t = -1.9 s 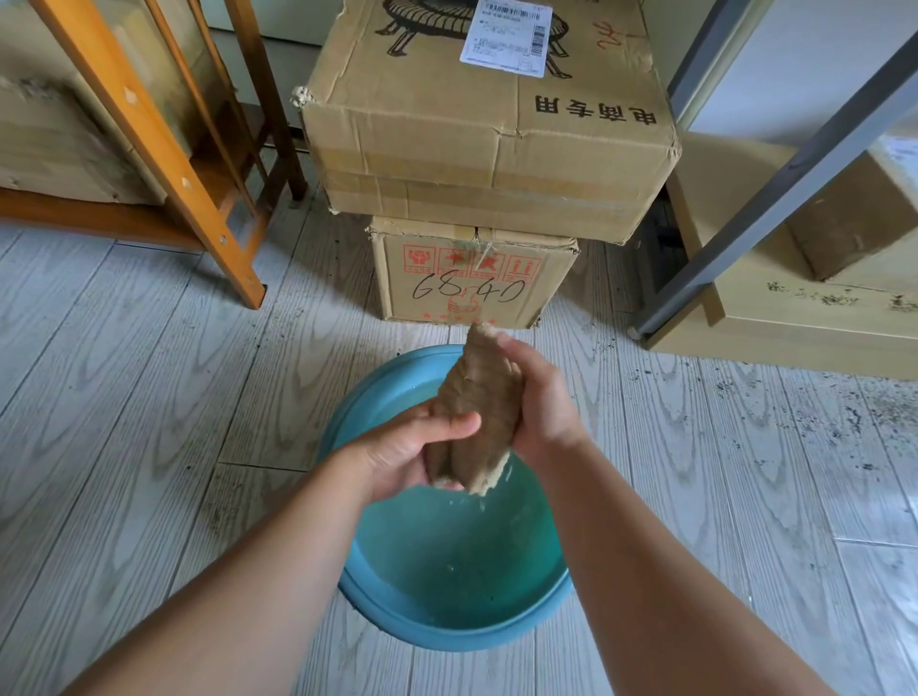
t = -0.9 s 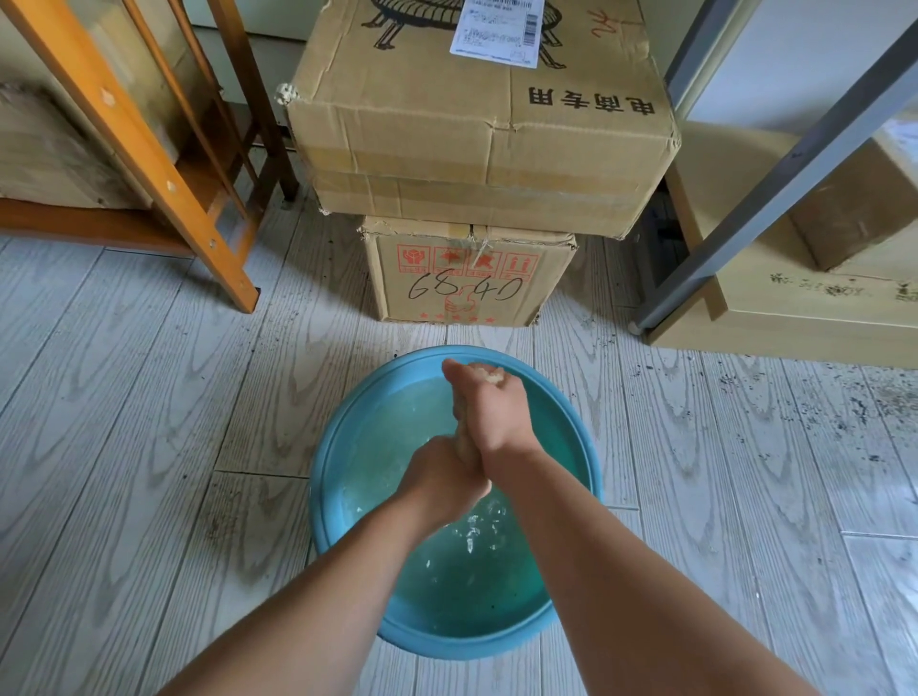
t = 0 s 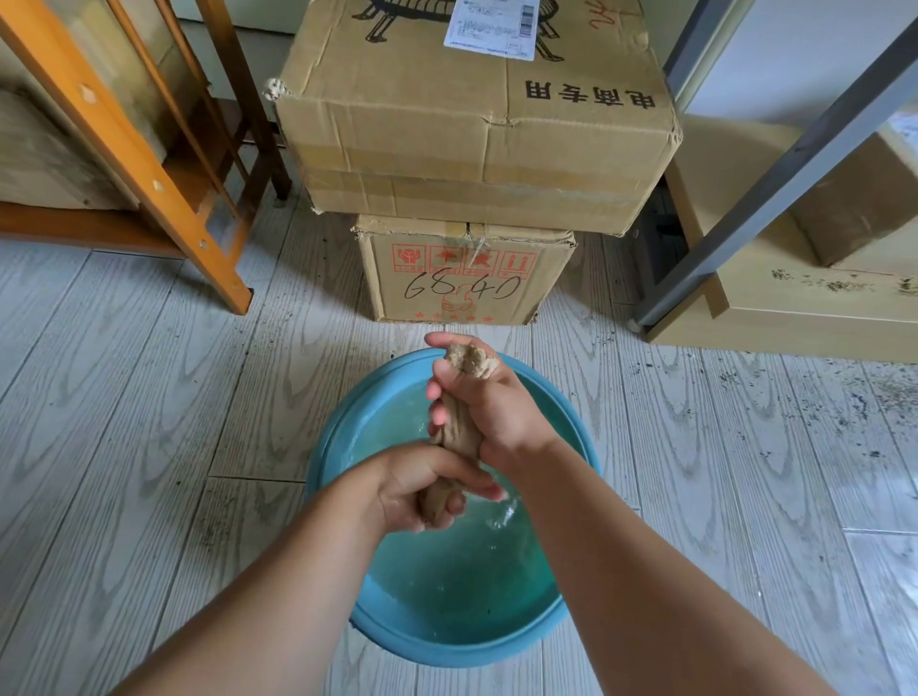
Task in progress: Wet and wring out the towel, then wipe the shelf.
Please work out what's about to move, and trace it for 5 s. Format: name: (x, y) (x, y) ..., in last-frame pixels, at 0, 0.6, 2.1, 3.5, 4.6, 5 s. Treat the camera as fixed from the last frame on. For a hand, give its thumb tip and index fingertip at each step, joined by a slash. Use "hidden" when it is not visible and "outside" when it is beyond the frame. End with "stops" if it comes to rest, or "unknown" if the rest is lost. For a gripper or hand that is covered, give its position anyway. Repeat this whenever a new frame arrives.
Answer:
left hand: (488, 497)/(492, 482) (473, 463)/(468, 484) unknown
right hand: (429, 363)/(426, 347) (450, 385)/(474, 396) unknown

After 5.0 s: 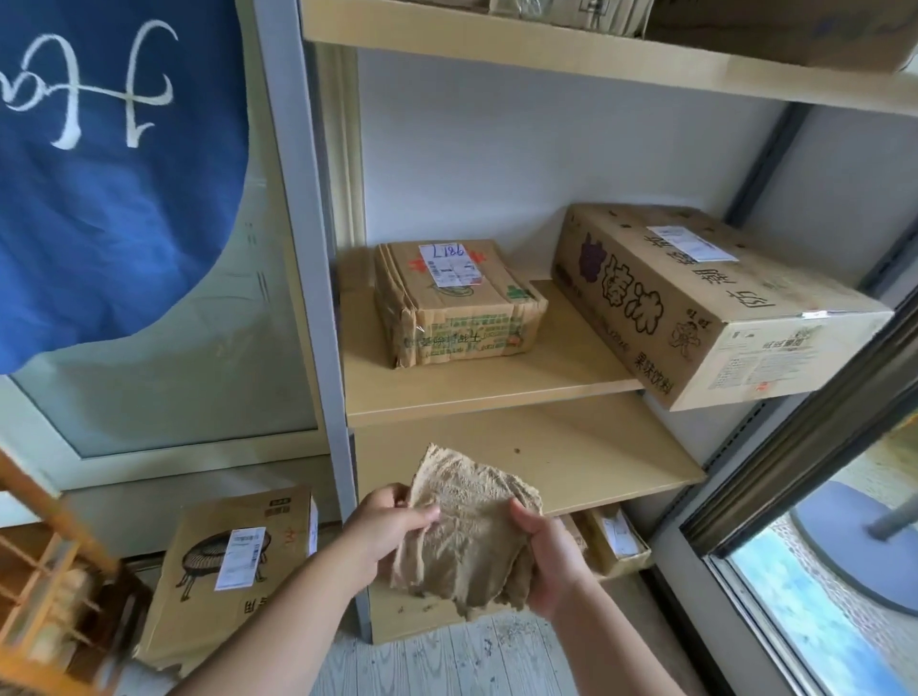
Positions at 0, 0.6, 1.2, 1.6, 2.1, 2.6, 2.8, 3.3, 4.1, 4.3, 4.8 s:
beige towel: (468, 531) (478, 472) (458, 428) (405, 479) (404, 451) (411, 431) (410, 443) (419, 456) (430, 429) (394, 436) (415, 433)
left hand: (444, 517)/(432, 507) (442, 459)/(434, 456) (392, 485)/(383, 476) (381, 495)/(366, 475) (389, 485)/(371, 470) (388, 484)/(370, 468) (386, 485)/(369, 470) (390, 477)/(371, 473) stops
right hand: (511, 506)/(477, 522) (507, 448)/(496, 464) (461, 413)/(450, 419) (395, 477)/(389, 455) (387, 456)/(376, 439) (393, 434)/(384, 420) (390, 452)/(381, 435) (400, 462)/(386, 447) (410, 432)/(404, 417) (374, 441)/(364, 427) (399, 437)/(386, 426)

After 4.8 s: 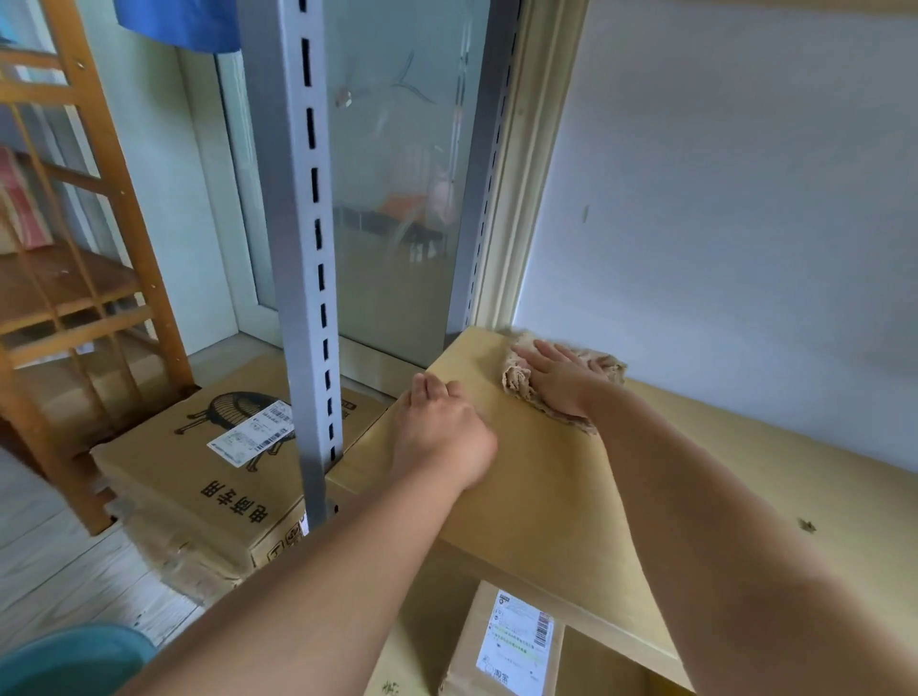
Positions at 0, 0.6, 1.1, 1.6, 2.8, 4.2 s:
beige towel: (559, 380) (480, 394) (434, 478) (519, 416) (578, 420) (689, 419)
left hand: (467, 401)/(443, 375) (348, 450)/(329, 500) (353, 392)/(345, 406) (358, 390)/(344, 410) (495, 437)/(474, 393) (580, 416)/(530, 378)
right hand: (527, 367)/(515, 345) (438, 384)/(433, 360) (366, 493)/(357, 434) (475, 402)/(471, 373) (536, 399)/(538, 372) (669, 409)/(639, 381)

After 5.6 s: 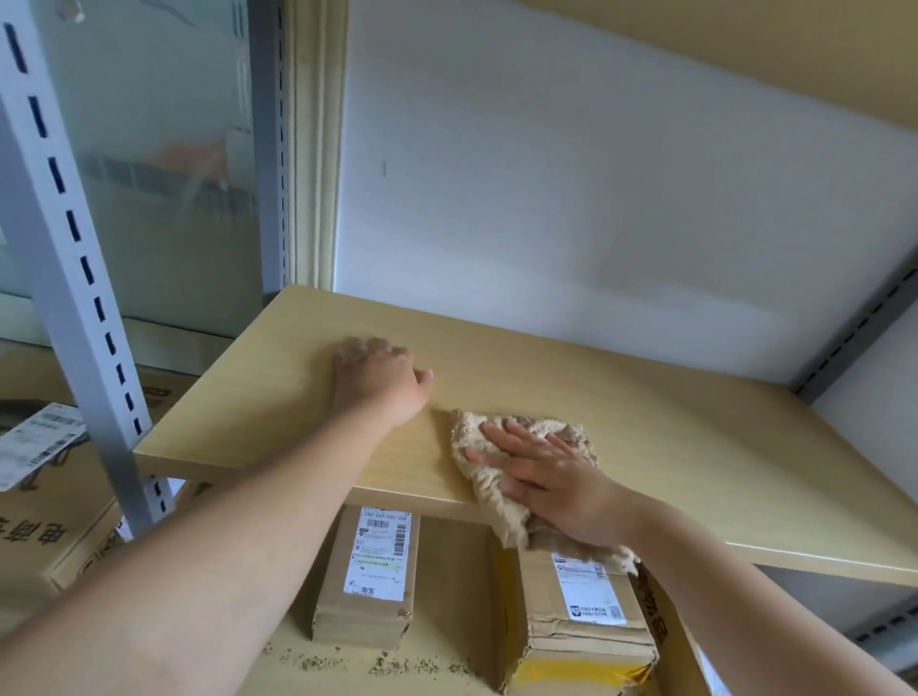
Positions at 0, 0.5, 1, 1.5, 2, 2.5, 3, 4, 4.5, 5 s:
beige towel: (531, 476) (514, 369) (502, 438) (575, 394) (570, 377) (557, 487) (583, 436) (636, 387) (628, 480) (675, 499)
left hand: (427, 366)/(400, 350) (422, 365)/(399, 354) (428, 366)/(406, 345) (480, 372)/(467, 354) (480, 372)/(465, 353) (480, 377)/(466, 369) (471, 363)/(472, 369) (556, 389)/(539, 371) (539, 376)/(526, 373) (555, 388)/(540, 380)
right hand: (496, 475)/(465, 441) (480, 361)/(466, 339) (471, 446)/(446, 407) (570, 378)/(548, 352) (552, 363)/(537, 347) (526, 477)/(504, 447) (571, 407)/(558, 387) (625, 368)/(608, 354) (620, 483)/(589, 460) (649, 480)/(625, 467)

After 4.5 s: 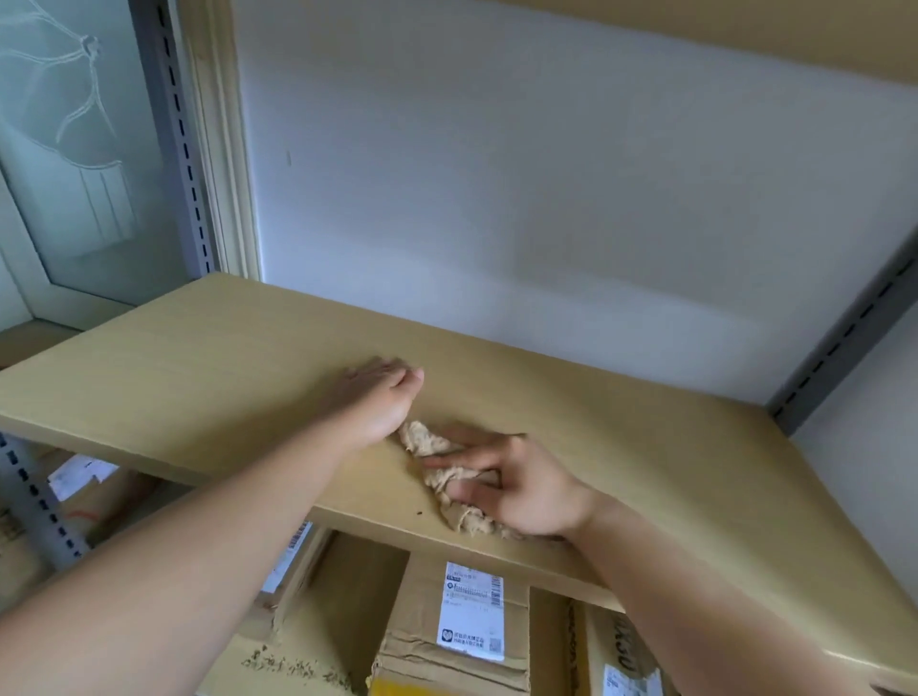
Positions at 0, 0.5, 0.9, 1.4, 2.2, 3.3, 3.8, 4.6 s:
beige towel: (459, 485) (459, 505) (592, 415) (503, 377) (636, 452) (695, 501) (676, 425) (652, 466)
left hand: (415, 369)/(418, 367) (425, 381)/(429, 375) (430, 391)/(430, 364) (428, 391)/(429, 366) (503, 405)/(498, 389) (574, 411)/(571, 390) (590, 424)/(582, 395) (593, 424)/(582, 398)
right hand: (443, 487)/(421, 458) (436, 479)/(419, 463) (586, 385)/(585, 379) (499, 363)/(487, 362) (614, 419)/(597, 413) (678, 467)/(658, 475) (659, 409)/(645, 399) (632, 453)/(616, 436)

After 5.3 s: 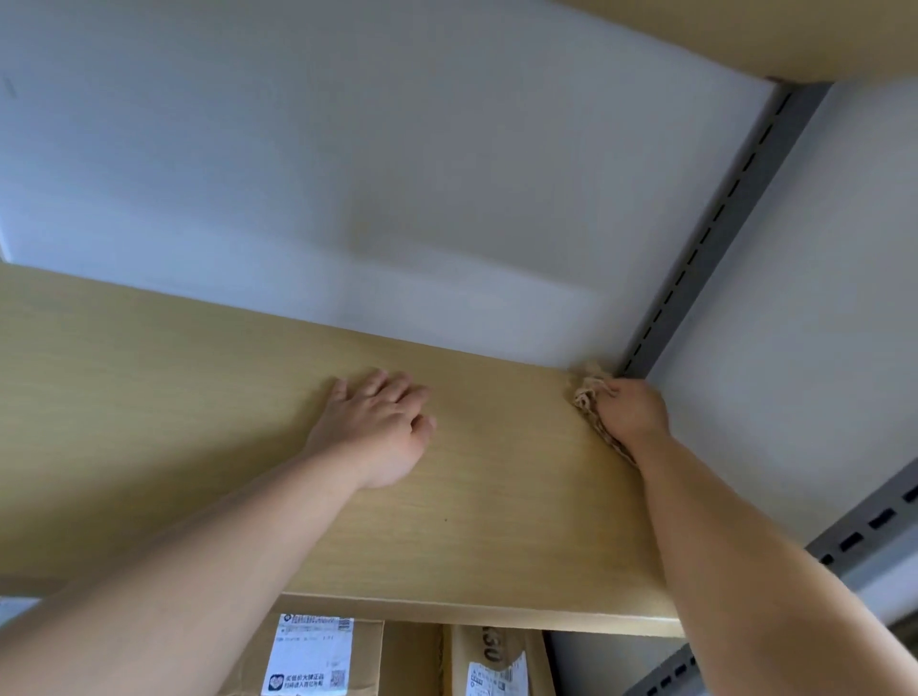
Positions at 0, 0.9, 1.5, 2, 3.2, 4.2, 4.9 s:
beige towel: (597, 406) (618, 449) (636, 496) (426, 484) (450, 549) outside outside
left hand: (432, 409)/(430, 377) (430, 410)/(426, 382) (431, 407)/(427, 381) (400, 377)/(403, 360) (317, 376)/(330, 361) outside outside
right hand: (606, 384)/(596, 396) (625, 425)/(617, 420) (634, 465)/(616, 463) (424, 466)/(419, 449) (462, 533)/(458, 534) outside outside

